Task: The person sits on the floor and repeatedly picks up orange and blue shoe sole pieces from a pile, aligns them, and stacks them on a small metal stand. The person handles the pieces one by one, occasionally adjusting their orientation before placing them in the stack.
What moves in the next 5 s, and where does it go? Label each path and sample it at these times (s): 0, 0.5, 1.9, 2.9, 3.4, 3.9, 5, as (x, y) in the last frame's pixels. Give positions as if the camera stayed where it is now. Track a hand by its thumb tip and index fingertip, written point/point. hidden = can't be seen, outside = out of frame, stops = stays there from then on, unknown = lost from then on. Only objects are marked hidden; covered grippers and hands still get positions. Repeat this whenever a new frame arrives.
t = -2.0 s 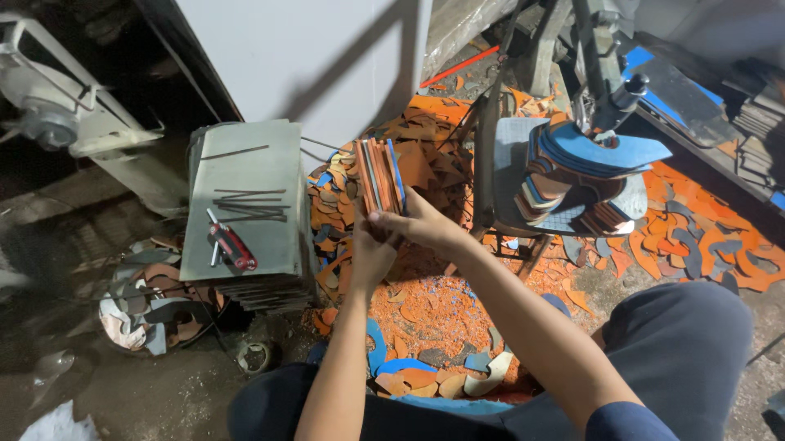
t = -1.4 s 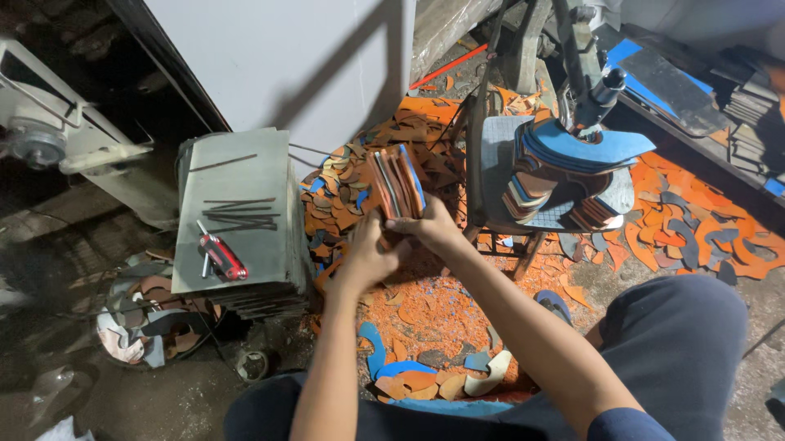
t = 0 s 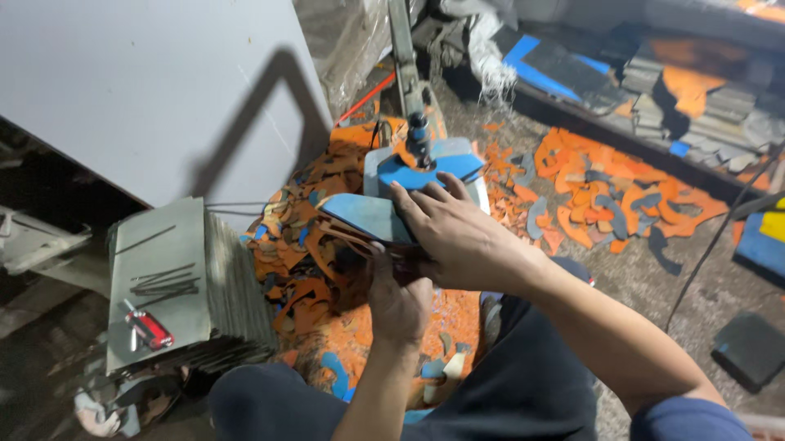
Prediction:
orange-topped stack of curved sole pieces: (365, 240) (379, 233) (330, 200) (342, 213) (338, 212) (336, 209) (321, 208)
grey-blue-topped stack of curved sole pieces: (374, 218) (386, 209) (388, 197) (406, 221) (405, 220) (408, 218) (409, 211)
left hand: (373, 252)/(390, 219) (390, 244)/(401, 227) (374, 212)/(371, 216) (379, 219)/(371, 235) (378, 213)/(366, 237) (374, 212)/(363, 235) (349, 210)/(355, 223)
right hand: (413, 269)/(395, 182) (418, 246)/(394, 185) (424, 227)/(397, 155) (441, 233)/(428, 214) (443, 229)/(425, 207) (447, 236)/(437, 198) (445, 224)/(444, 189)

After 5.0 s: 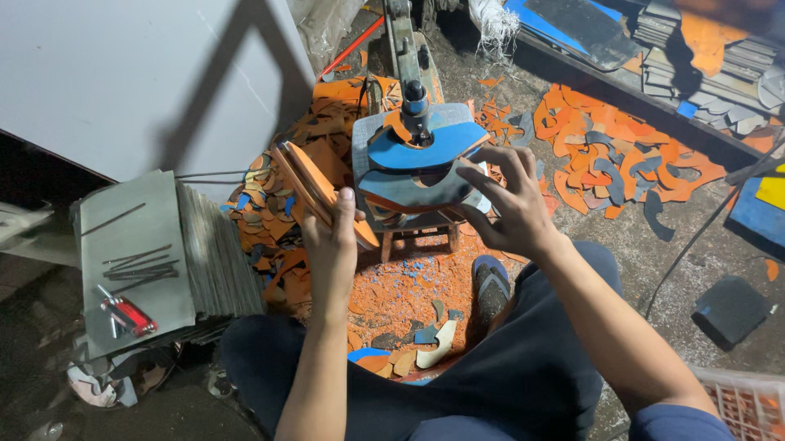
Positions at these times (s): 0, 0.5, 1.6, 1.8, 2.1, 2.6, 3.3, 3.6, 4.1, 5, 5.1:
orange-topped stack of curved sole pieces: (314, 187) (380, 163) (399, 161) (399, 161) (398, 164) (401, 181) (408, 185) (409, 183) (425, 193) stops
grey-blue-topped stack of curved sole pieces: (415, 192) hidden hidden hidden hidden (410, 211) (410, 211) (410, 211) hidden hidden hidden
left hand: (346, 190)/(353, 203) (399, 187)/(398, 167) (385, 153)/(356, 141) (386, 151)/(358, 140) (384, 151)/(351, 142) (373, 166)/(370, 167) (380, 174)/(372, 178) (383, 173)/(360, 170) (405, 184)/(422, 169) (403, 189)/(409, 190) (406, 186)/(409, 191)
right hand: (455, 208)/(456, 168) (427, 233)/(415, 168) (428, 207)/(421, 160) (436, 210)/(422, 162) (437, 208)/(421, 162) (465, 190)/(433, 168) (460, 193)/(442, 171) (456, 194)/(441, 173) (457, 194)/(435, 169) (452, 206)/(439, 173) (446, 211)/(440, 179)

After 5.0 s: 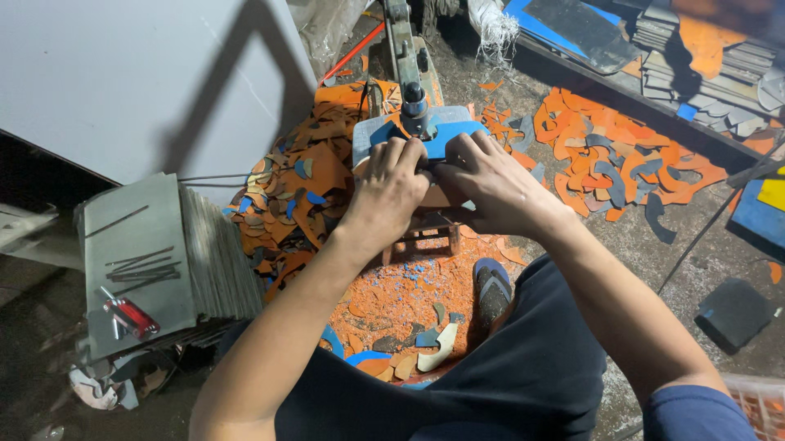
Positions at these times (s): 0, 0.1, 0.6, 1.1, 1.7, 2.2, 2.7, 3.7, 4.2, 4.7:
orange-topped stack of curved sole pieces: (432, 195) (431, 196) (431, 200) (433, 197) (428, 191) (429, 190) (439, 193) (437, 210) (410, 245) (356, 245)
left hand: (404, 191)/(410, 191) (407, 188)/(410, 193) (402, 189)/(405, 187) (408, 190)/(416, 194) (400, 201)/(422, 173) (399, 197)/(416, 181) (403, 186)/(411, 189) (402, 189)/(409, 193) (385, 228)/(392, 221) (350, 272)/(327, 238)
right hand: (452, 208)/(440, 175) (446, 213)/(441, 182) (450, 212)/(440, 179) (459, 211)/(445, 170) (455, 208)/(446, 158) (459, 203)/(458, 149) (453, 208)/(466, 163) (464, 233)/(462, 163) (429, 235)/(424, 211) (393, 253)/(395, 232)

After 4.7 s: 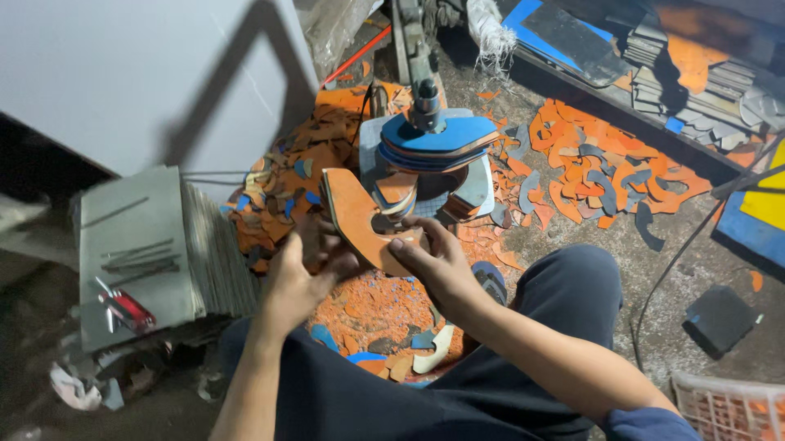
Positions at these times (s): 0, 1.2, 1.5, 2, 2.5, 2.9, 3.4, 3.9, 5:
orange-topped stack of curved sole pieces: (364, 230) (380, 130) (383, 123) (371, 137) stops
bunch of tan and blue sole pieces: (374, 364) (374, 364) (374, 364) (374, 364) (374, 364) (374, 364) (364, 331) (353, 297) (288, 268)
left hand: (356, 257)/(333, 225) (388, 118)/(386, 132) (387, 118)/(380, 127) (329, 110)/(339, 118) (315, 246)/(313, 239) (305, 271)/(299, 264) (294, 272)/(289, 259) (301, 276)/(298, 270) (273, 250)/(268, 242)
right hand: (399, 241)/(400, 222) (499, 88)/(499, 62) (504, 107)/(502, 99) (526, 89)/(522, 83) (365, 322)/(366, 313) (339, 351)/(337, 338) (340, 376)/(342, 363) (365, 298)/(367, 300) (334, 248)/(323, 242)

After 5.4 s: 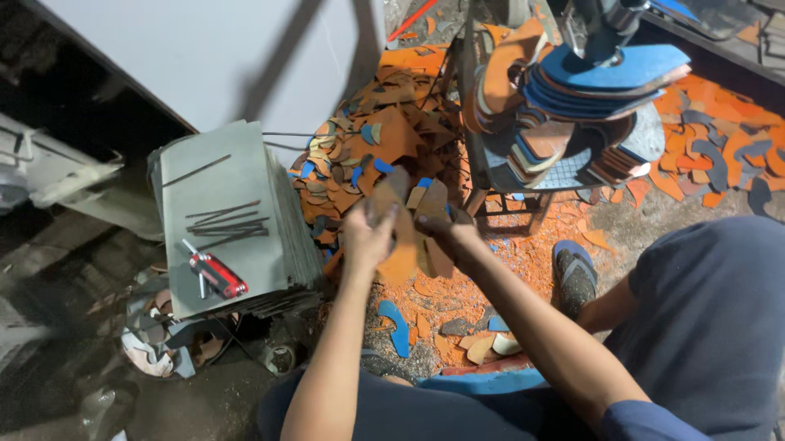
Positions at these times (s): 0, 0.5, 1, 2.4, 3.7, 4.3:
bunch of tan and blue sole pieces: (411, 227) (410, 224) (411, 221) (421, 211) (415, 212) (393, 236)
left hand: (395, 205)/(383, 199) (395, 207)/(384, 201) (407, 205)/(393, 197) (396, 205)/(387, 198) (363, 191)/(362, 208) (365, 197)/(389, 218)
right hand: (425, 221)/(423, 212) (418, 230)/(415, 208) (420, 232)/(414, 209) (434, 215)/(425, 201) (438, 206)/(431, 200) (421, 260)/(408, 246)

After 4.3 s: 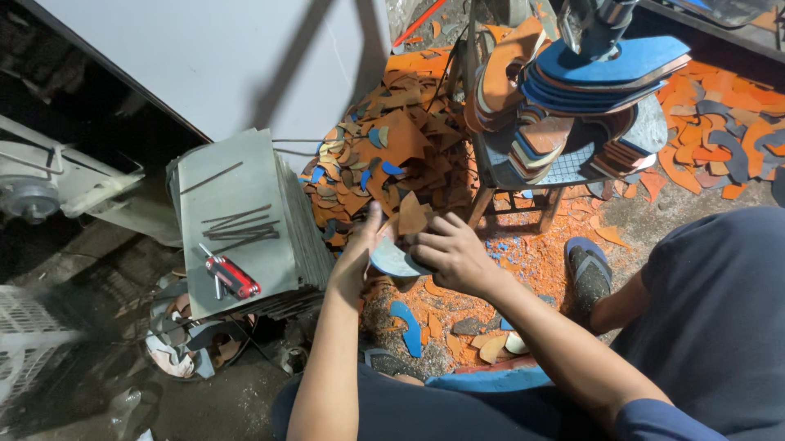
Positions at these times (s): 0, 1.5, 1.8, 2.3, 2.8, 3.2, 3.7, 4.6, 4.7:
bunch of tan and blue sole pieces: (400, 241) (391, 229) (382, 219) (374, 222) (376, 200) (374, 209) (393, 205) (378, 194) (384, 186)
blue curved sole piece: (408, 327) (408, 327) (408, 327) (408, 327) (407, 268) (406, 225) (395, 217) (388, 214) (396, 208)
small light blue sole piece: (507, 323) (507, 323) (507, 323) (507, 323) (507, 323) (507, 323) (507, 323) (507, 323) (500, 282)
left hand: (373, 203)/(398, 223) (380, 209)/(397, 223) (357, 207)/(368, 197) (346, 210)/(362, 206) (344, 193)/(364, 192) (353, 193)/(362, 197) (375, 206)/(389, 199) (370, 196)/(377, 190) (380, 195)/(383, 189)
right hand: (430, 264)/(415, 251) (432, 219)/(402, 193) (385, 201)/(383, 154) (404, 217)/(403, 216) (402, 297)/(400, 295) (410, 232)/(401, 219) (388, 243)/(375, 230) (512, 325)/(516, 300) (511, 330)/(513, 303)

